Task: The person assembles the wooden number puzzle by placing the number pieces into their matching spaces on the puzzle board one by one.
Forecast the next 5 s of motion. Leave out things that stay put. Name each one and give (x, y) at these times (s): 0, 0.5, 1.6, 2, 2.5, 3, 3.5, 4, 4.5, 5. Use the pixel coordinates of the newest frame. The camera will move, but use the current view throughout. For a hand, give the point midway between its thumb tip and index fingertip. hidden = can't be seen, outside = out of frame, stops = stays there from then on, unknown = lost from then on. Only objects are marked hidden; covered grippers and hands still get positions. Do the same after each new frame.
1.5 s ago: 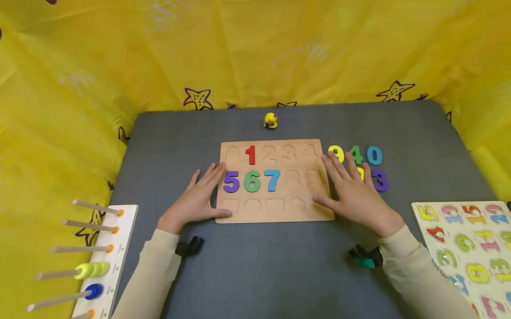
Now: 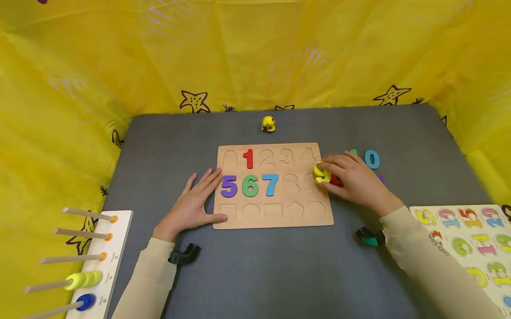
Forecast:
yellow number 9 piece: (322, 174) (314, 184) stops
blue number 0 piece: (372, 159) (372, 159) (372, 159) (372, 159) (372, 159) (353, 149) (254, 157) (226, 160) (229, 160) (230, 160)
right hand: (319, 177) (309, 188) (327, 173) (368, 159) (370, 161) (351, 151) (250, 159) (219, 159) (222, 161) (278, 153)

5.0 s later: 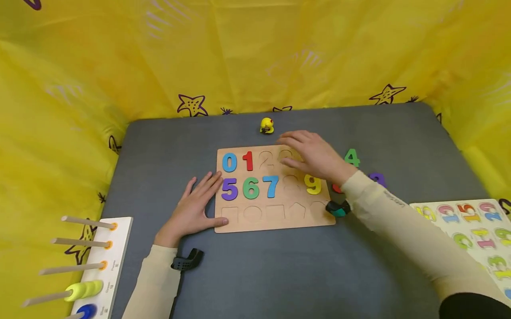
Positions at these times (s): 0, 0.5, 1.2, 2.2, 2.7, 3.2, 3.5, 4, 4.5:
green number 4 piece: (352, 158) (352, 158) (353, 157) (310, 158) stops
right hand: (278, 154) (353, 156) (351, 160) (306, 161) (305, 161) (310, 156) (336, 143) (356, 180) (355, 187)

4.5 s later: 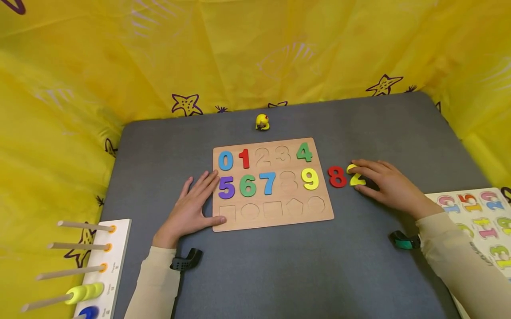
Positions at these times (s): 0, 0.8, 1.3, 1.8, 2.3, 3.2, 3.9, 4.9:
yellow number 2 piece: (356, 175) (347, 166) (347, 158) (286, 157) (262, 156) stops
right hand: (353, 181) (347, 174) (346, 165) (286, 163) (259, 160) (257, 160) (258, 162) (282, 152)

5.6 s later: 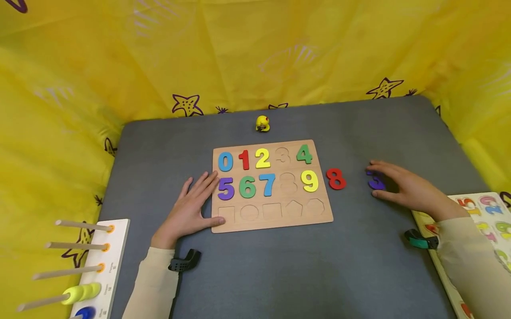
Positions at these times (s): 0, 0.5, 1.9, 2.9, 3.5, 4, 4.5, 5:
purple number 3 piece: (375, 180) (374, 179) (284, 157) stops
right hand: (369, 182) (373, 185) (280, 158) (279, 160) (279, 161) (306, 157) (337, 185) (334, 183)

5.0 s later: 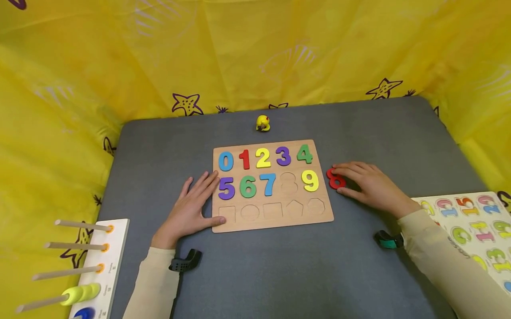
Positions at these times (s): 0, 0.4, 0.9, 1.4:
red number 8 piece: (336, 179) (324, 176) (288, 183) (288, 182)
right hand: (335, 183) (321, 182) (285, 188) (284, 188)

